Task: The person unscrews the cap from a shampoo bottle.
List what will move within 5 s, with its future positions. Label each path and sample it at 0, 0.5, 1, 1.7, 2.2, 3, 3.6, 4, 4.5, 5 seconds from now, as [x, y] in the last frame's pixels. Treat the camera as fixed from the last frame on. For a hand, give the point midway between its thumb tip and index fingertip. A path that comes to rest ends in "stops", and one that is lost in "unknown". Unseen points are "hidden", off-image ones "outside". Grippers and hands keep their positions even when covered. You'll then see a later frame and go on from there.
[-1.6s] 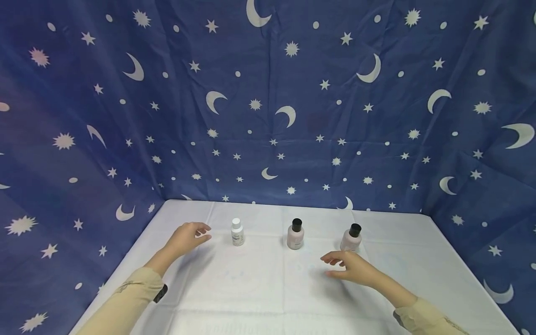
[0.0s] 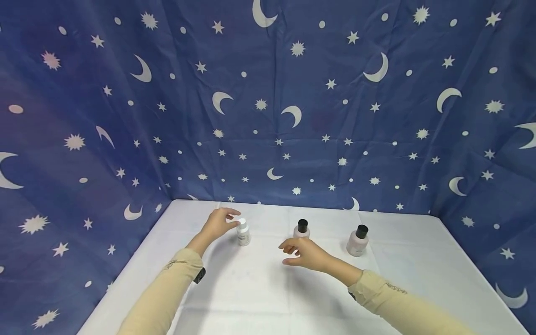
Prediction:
small white shampoo bottle: [244, 236] [244, 236] [244, 236] [244, 236] [244, 236] [244, 236] [245, 237] [248, 237] [254, 240] [268, 238]
white bottle cap: [242, 222] [242, 222] [242, 222] [242, 222] [242, 222] [242, 222] [242, 222] [245, 221] [252, 223] [265, 221]
left hand: [239, 218] [242, 223] [243, 224] [242, 224] [242, 224] [242, 225] [243, 226] [246, 223] [253, 224] [266, 222]
right hand: [280, 257] [272, 257] [262, 252] [251, 245] [247, 235] [242, 234] [243, 235] [245, 235] [251, 237] [264, 233]

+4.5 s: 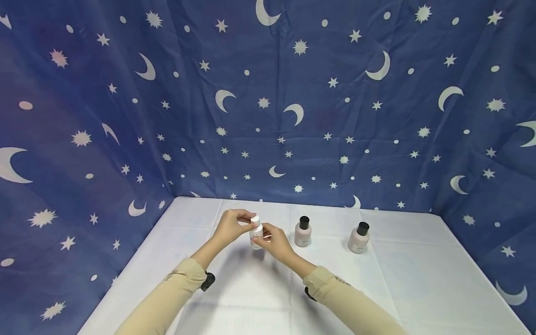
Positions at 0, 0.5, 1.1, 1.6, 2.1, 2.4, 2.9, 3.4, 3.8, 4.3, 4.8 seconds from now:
small white shampoo bottle: [256, 236] [270, 234] [280, 242] [287, 257] [289, 237] [290, 229] [291, 228] [293, 234] stops
white bottle cap: [255, 220] [267, 217] [278, 222] [284, 233] [288, 216] [288, 209] [288, 207] [291, 214] [289, 217] [285, 216] [287, 211]
left hand: [255, 221] [268, 218] [280, 223] [289, 230] [294, 216] [293, 211] [294, 206] [293, 207] [292, 216] [291, 217] [293, 208]
right hand: [253, 234] [266, 230] [276, 237] [284, 251] [287, 232] [285, 223] [286, 224] [290, 228] stops

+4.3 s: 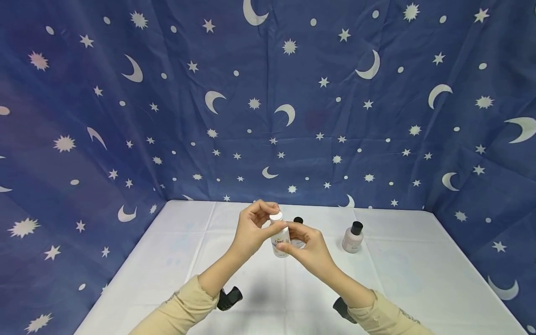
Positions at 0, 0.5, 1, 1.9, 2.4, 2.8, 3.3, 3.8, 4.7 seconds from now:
left hand: [282, 219] [284, 210] [280, 209] [281, 218] [275, 207] [280, 212] [280, 220] [285, 216] [279, 214]

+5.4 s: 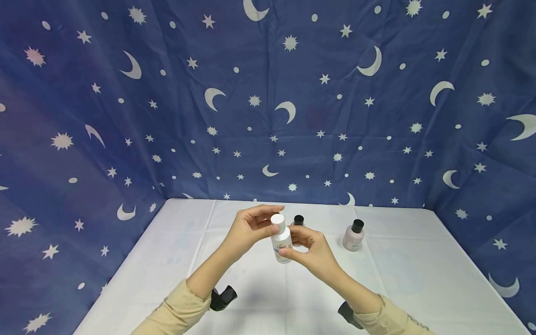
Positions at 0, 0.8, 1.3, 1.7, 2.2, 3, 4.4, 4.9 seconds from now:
white bottle cap: [278, 221] [277, 224] [277, 224] [278, 222] [279, 221] [277, 223] [270, 217] [258, 220]
left hand: [281, 219] [278, 214] [278, 220] [280, 218] [282, 217] [279, 218] [272, 214] [259, 219]

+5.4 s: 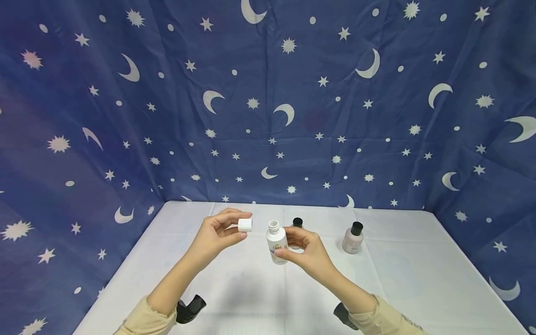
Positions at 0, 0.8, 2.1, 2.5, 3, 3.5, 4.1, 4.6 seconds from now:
small white shampoo bottle: [277, 245] [271, 245] [255, 244] [245, 237] [240, 233] stops
white bottle cap: [245, 225] [228, 238] [230, 271] [233, 272] [236, 277] [235, 280] stops
left hand: [249, 227] [232, 238] [233, 272] [236, 274] [239, 278] [237, 283] stops
right hand: [274, 242] [268, 240] [251, 238] [241, 233] [238, 229] [237, 229] stops

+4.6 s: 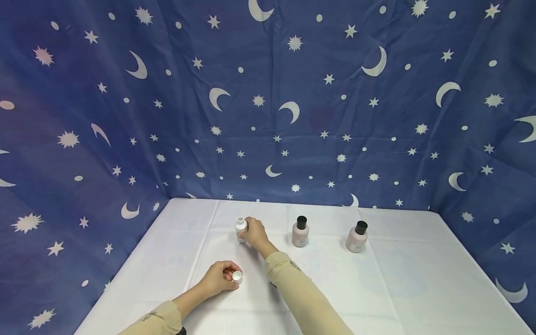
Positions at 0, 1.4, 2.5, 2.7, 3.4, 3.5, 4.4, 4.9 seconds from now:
left hand: [239, 281] [235, 284] [251, 255] [258, 249] [275, 229] [278, 225] [302, 214] [306, 216]
right hand: [240, 230] [254, 237] [271, 254] [275, 257] [291, 256] [295, 254] [309, 244] [309, 237]

